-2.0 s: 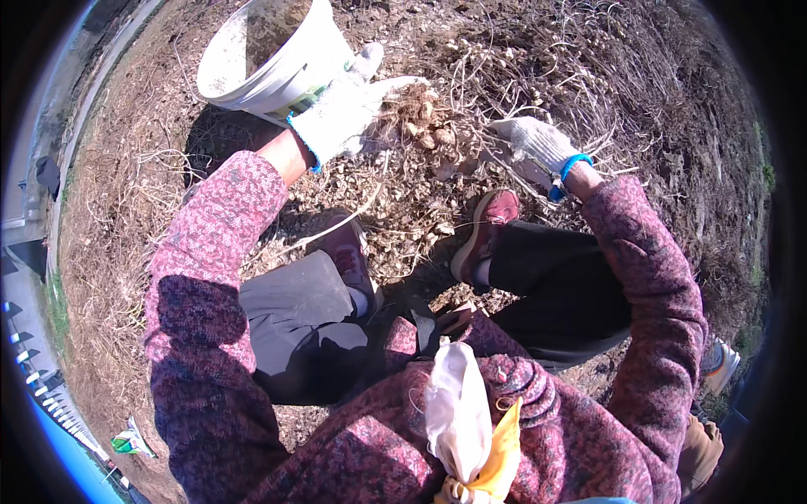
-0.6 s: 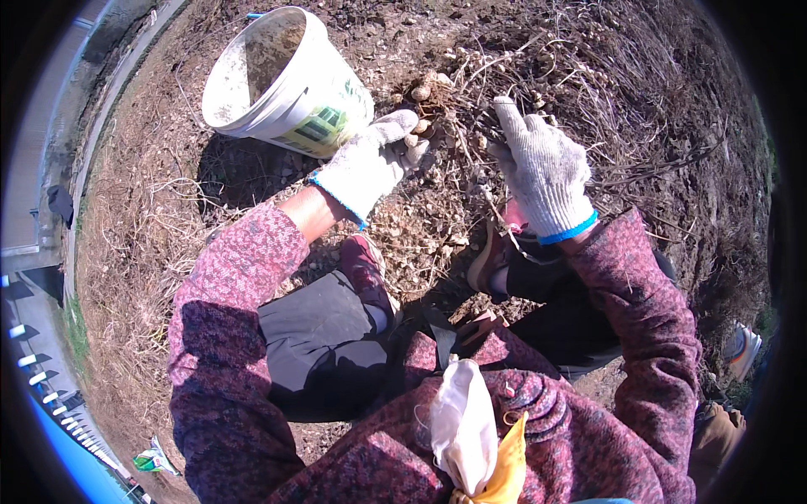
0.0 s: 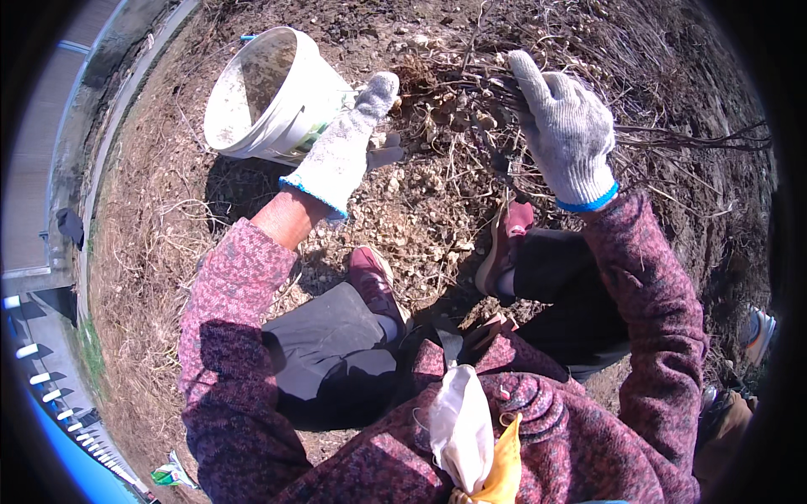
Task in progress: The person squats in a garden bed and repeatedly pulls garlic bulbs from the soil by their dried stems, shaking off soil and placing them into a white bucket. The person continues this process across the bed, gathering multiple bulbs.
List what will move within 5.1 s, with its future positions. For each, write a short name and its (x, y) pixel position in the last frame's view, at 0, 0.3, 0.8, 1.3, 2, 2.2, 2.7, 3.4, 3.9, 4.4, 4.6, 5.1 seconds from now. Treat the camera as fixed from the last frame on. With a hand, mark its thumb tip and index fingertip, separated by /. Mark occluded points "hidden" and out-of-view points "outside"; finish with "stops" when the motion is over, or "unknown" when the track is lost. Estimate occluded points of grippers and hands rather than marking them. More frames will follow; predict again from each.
bunch of dried stems with roots and pods: (485, 88) (485, 82) (472, 95) (447, 119) (443, 142) (449, 156) (493, 104) (446, 125) (446, 137) (543, 87) (512, 86) (482, 126)
left hand: (389, 114)/(402, 105) (386, 116)/(387, 100) (387, 100)/(410, 116) (420, 154)/(430, 161) (364, 173)/(359, 168) (362, 177)/(357, 173) (362, 141)/(367, 152) (403, 151)/(417, 151) (387, 162)/(393, 172) (332, 162)/(334, 165) (242, 80)/(256, 78) (292, 75)/(288, 60)
right hand: (524, 104)/(514, 57) (514, 111)/(515, 84) (488, 126)/(498, 101) (489, 149)/(479, 111) (480, 178)/(475, 142) (488, 181)/(482, 148) (518, 129)/(524, 114) (493, 161)/(483, 119) (495, 158)/(486, 126) (561, 116)/(562, 97) (546, 116)/(542, 86) (529, 135)/(505, 91)

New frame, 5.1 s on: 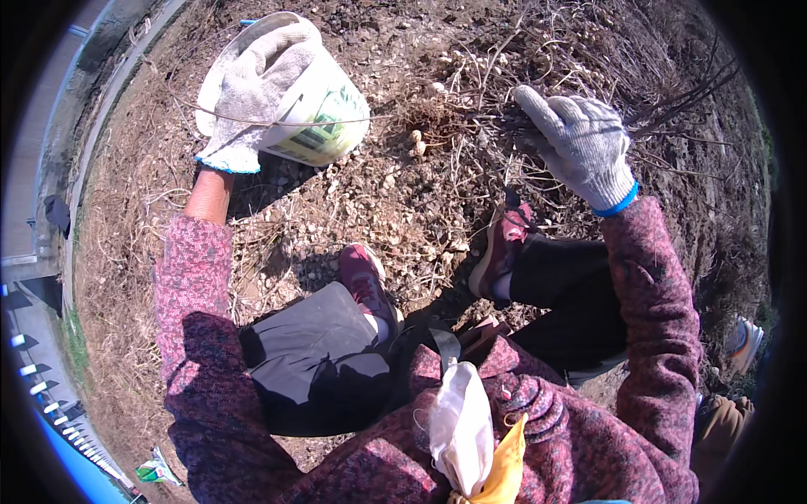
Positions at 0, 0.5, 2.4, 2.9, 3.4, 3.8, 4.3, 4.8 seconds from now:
bunch of dried stems with roots and pods: (492, 123) (468, 177) (483, 147) (474, 148) (459, 145) (480, 142) (486, 160) (485, 180)
left hand: (295, 58)/(291, 43) (401, 146)/(424, 141) (350, 140)/(363, 127) (406, 170)/(388, 159) (320, 128)/(339, 126) (236, 47)/(255, 51) (449, 166)/(475, 148) (447, 195)/(477, 166)
right hand: (538, 137)/(519, 89) (511, 173)/(488, 127) (534, 140)/(512, 101) (520, 152)/(509, 117) (508, 156)/(499, 130) (510, 152)/(518, 130) (512, 166)/(497, 135) (485, 194)/(488, 178)

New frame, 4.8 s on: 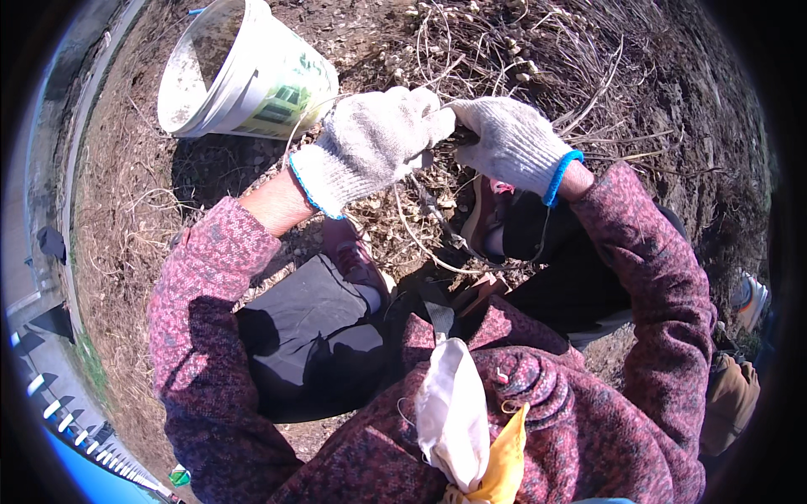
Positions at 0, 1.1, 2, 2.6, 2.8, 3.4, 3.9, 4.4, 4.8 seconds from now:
bunch of dried stems with roots and pods: (459, 134) (446, 95) (443, 89) (442, 82) (432, 99) (456, 82) (439, 83) (432, 134) (465, 99)
left hand: (419, 153)/(448, 118) (256, 52)/(273, 45) (355, 115)/(359, 106) (327, 63)/(342, 58) (357, 77)/(354, 78) (302, 121)/(324, 116) (346, 83)/(363, 85) (329, 119)/(366, 109) (349, 129)/(340, 115)
right hand: (461, 148)/(464, 130) (481, 103)/(473, 109) (478, 108)/(491, 121) (480, 100)/(492, 119) (460, 124)/(472, 136) (505, 102)/(503, 121) (491, 103)/(498, 121) (491, 139)/(491, 132) (510, 111)/(518, 125)

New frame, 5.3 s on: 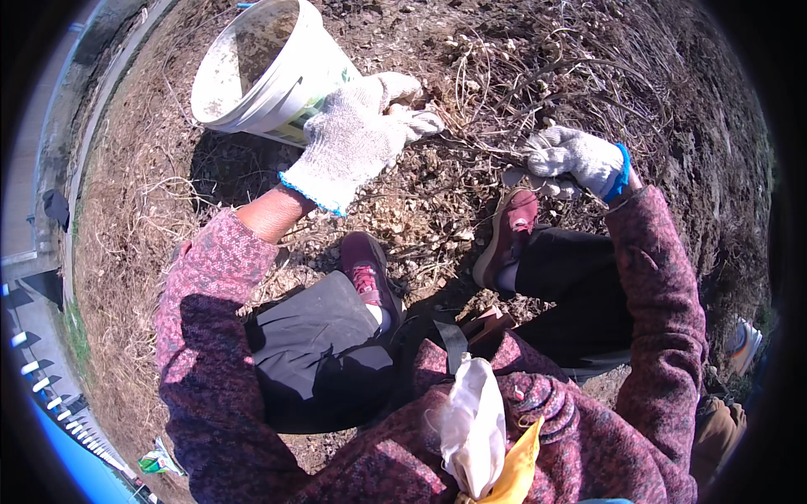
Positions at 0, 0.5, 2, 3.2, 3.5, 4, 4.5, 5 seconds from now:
bunch of dried stems with roots and pods: (492, 139) (487, 185) (225, 186) hidden hidden hidden hidden hidden
left hand: (403, 113)/(411, 95) (408, 149)/(415, 146) (193, 203)/(201, 183) (285, 163)/(286, 162) (328, 181)/(339, 174) (341, 182)/(339, 178) (302, 169)/(310, 171) (272, 248)/(273, 244)
right hand: (530, 158)/(536, 174) (538, 197)/(532, 191) (515, 139)/(498, 115) (412, 168)/(392, 157) (402, 178)/(394, 175) (396, 131)/(393, 122) (389, 127)/(393, 122) (399, 123)/(403, 128)

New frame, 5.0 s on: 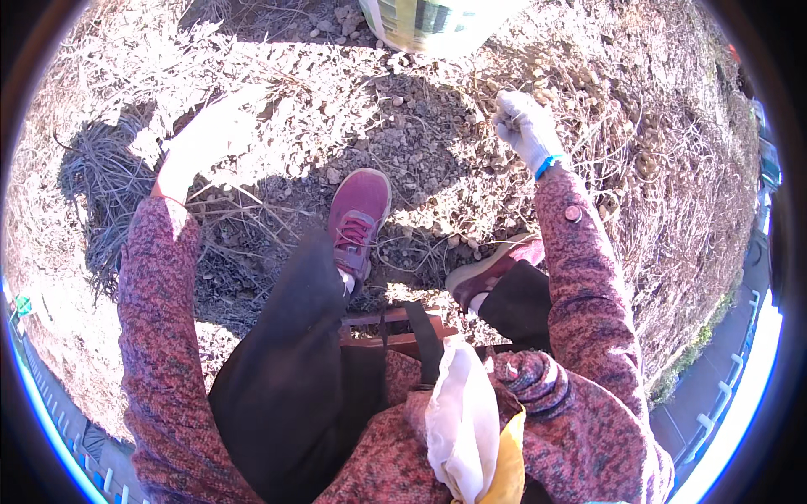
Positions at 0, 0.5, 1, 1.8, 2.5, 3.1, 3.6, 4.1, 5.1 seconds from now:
single thin dried stem: hidden hidden hidden (348, 163) (358, 181) (452, 146) (404, 116) (390, 127) hidden
left hand: (251, 119)/(254, 113) (266, 145)/(274, 136) (309, 184)/(306, 167) (308, 145)/(320, 125) (317, 192)/(332, 164) (277, 132)/(304, 121) (311, 151)/(318, 141) (308, 153)/(320, 134) (305, 126)/(327, 109)
right hand: (502, 96)/(500, 102) (462, 120)/(466, 109) (317, 104)/(339, 101) (363, 115)/(347, 100) (347, 121)/(341, 115) (391, 129)/(377, 115) (354, 135)/(341, 133) (348, 149)/(333, 147) (389, 85)/(354, 111)

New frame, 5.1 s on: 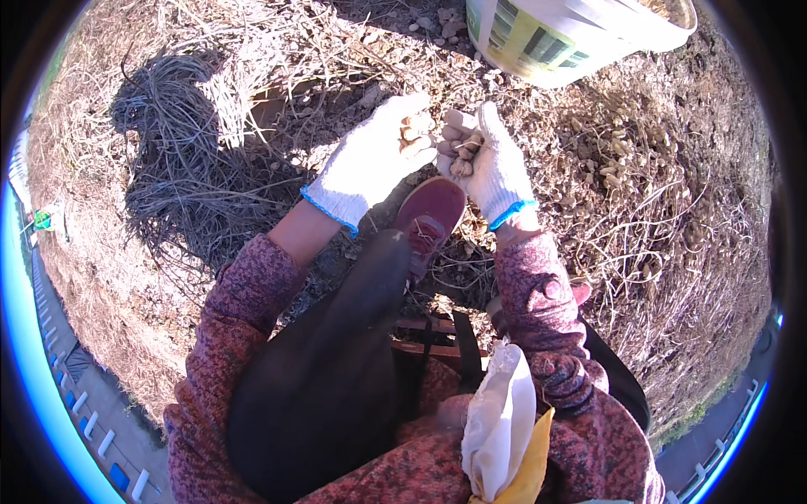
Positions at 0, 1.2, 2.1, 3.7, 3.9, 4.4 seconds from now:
small dried plant with pods: hidden hidden (673, 281) (644, 300) (650, 305) (632, 326)
left hand: (403, 119)/(426, 107) (390, 107)/(398, 93) (591, 301)/(591, 226) (633, 299)/(639, 278) (643, 313)/(659, 282) (675, 337)/(670, 306)
right hand: (492, 102)/(449, 116) (677, 135)/(695, 126) (647, 327)/(645, 309) (679, 328)/(695, 299) (643, 316)/(663, 310) (611, 328)/(607, 319)

